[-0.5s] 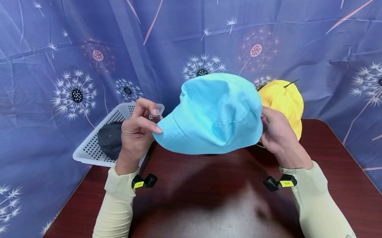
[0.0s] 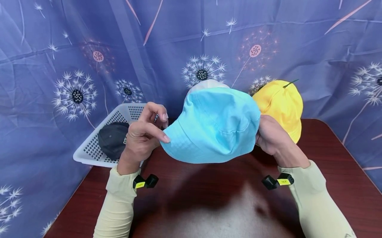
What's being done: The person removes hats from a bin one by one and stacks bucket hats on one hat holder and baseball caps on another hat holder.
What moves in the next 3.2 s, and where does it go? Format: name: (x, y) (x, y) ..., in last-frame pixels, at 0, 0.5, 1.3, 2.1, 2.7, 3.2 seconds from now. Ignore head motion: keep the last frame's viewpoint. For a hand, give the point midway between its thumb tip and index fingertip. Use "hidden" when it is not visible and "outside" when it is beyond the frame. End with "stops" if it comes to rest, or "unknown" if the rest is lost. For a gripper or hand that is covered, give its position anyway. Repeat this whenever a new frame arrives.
light blue bucket hat: (215, 126) (221, 117) (208, 122) (217, 122) (228, 115) (250, 100)
left hand: (169, 140) (173, 127) (165, 108) (178, 109) (193, 103) (212, 85)

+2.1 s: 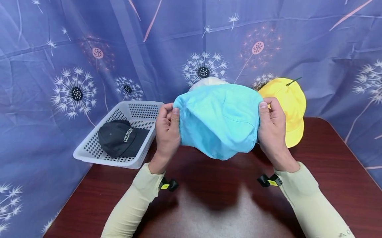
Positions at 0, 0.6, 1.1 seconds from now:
light blue bucket hat: (219, 120) (230, 114) (253, 98)
left hand: (179, 107) (195, 101) (214, 83)
right hand: (260, 103) (273, 95) (294, 82)

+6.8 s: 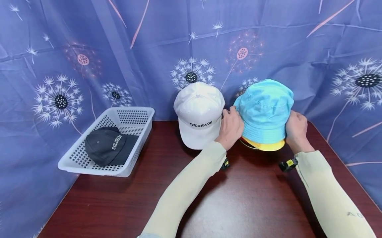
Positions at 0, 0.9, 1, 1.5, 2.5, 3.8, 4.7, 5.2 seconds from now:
left hand: (237, 109) (239, 120) (238, 122) (234, 128) (205, 130) (144, 121) (110, 121) (96, 124)
right hand: (292, 116) (294, 115) (293, 116) (280, 122) (248, 129) (201, 134) (157, 148) (141, 158)

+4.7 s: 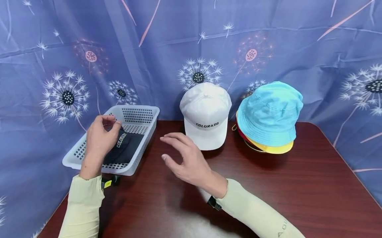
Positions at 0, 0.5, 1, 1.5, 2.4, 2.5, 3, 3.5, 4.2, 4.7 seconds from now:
dark gray Colorado baseball cap: (122, 145) (122, 145) (122, 145) (122, 145) (111, 142) (111, 142) (111, 143) (110, 141) (110, 134) (102, 130)
left hand: (117, 119) (102, 121) (96, 126) (93, 130) (101, 133) (101, 135) (104, 131) (104, 122) (100, 114) (92, 110)
right hand: (164, 147) (148, 157) (137, 162) (133, 161) (130, 164) stops

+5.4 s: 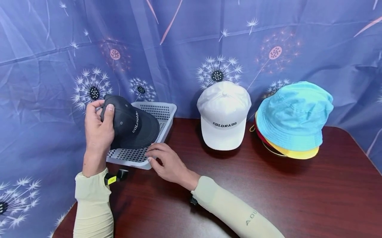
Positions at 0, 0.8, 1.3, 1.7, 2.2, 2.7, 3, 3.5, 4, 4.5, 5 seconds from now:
dark gray Colorado baseball cap: (130, 123) (140, 126) (154, 129) (166, 130) (177, 132) (188, 135) (195, 140) (197, 144) (197, 147) (197, 152) (201, 142)
left hand: (111, 104) (121, 105) (135, 107) (143, 109) (153, 114) (162, 118) (166, 119) (169, 120) (170, 119) (170, 120) (166, 119)
right hand: (149, 157) (167, 142) (182, 136) (193, 130) (207, 128) (219, 130) (234, 127) (234, 139) (221, 153) (223, 157) (235, 147)

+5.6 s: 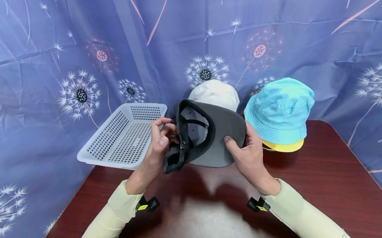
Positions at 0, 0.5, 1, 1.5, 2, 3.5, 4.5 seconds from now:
dark gray Colorado baseball cap: (204, 134) (210, 126) (217, 122) (215, 120) (213, 122) (216, 123) (212, 132)
left hand: (172, 128) (191, 134) (200, 129) (185, 119) (174, 114) (169, 111) (181, 119)
right hand: (229, 129) (233, 125) (237, 122) (242, 119) (248, 117) (255, 118) (246, 135)

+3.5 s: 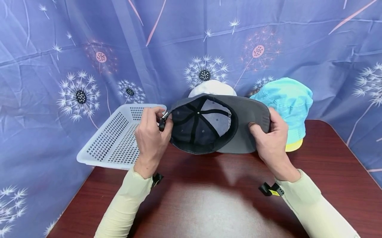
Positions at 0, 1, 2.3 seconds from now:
dark gray Colorado baseball cap: (215, 124) (211, 132) (197, 140)
left hand: (168, 112) (180, 119) (166, 116)
right hand: (253, 118) (245, 135) (196, 181)

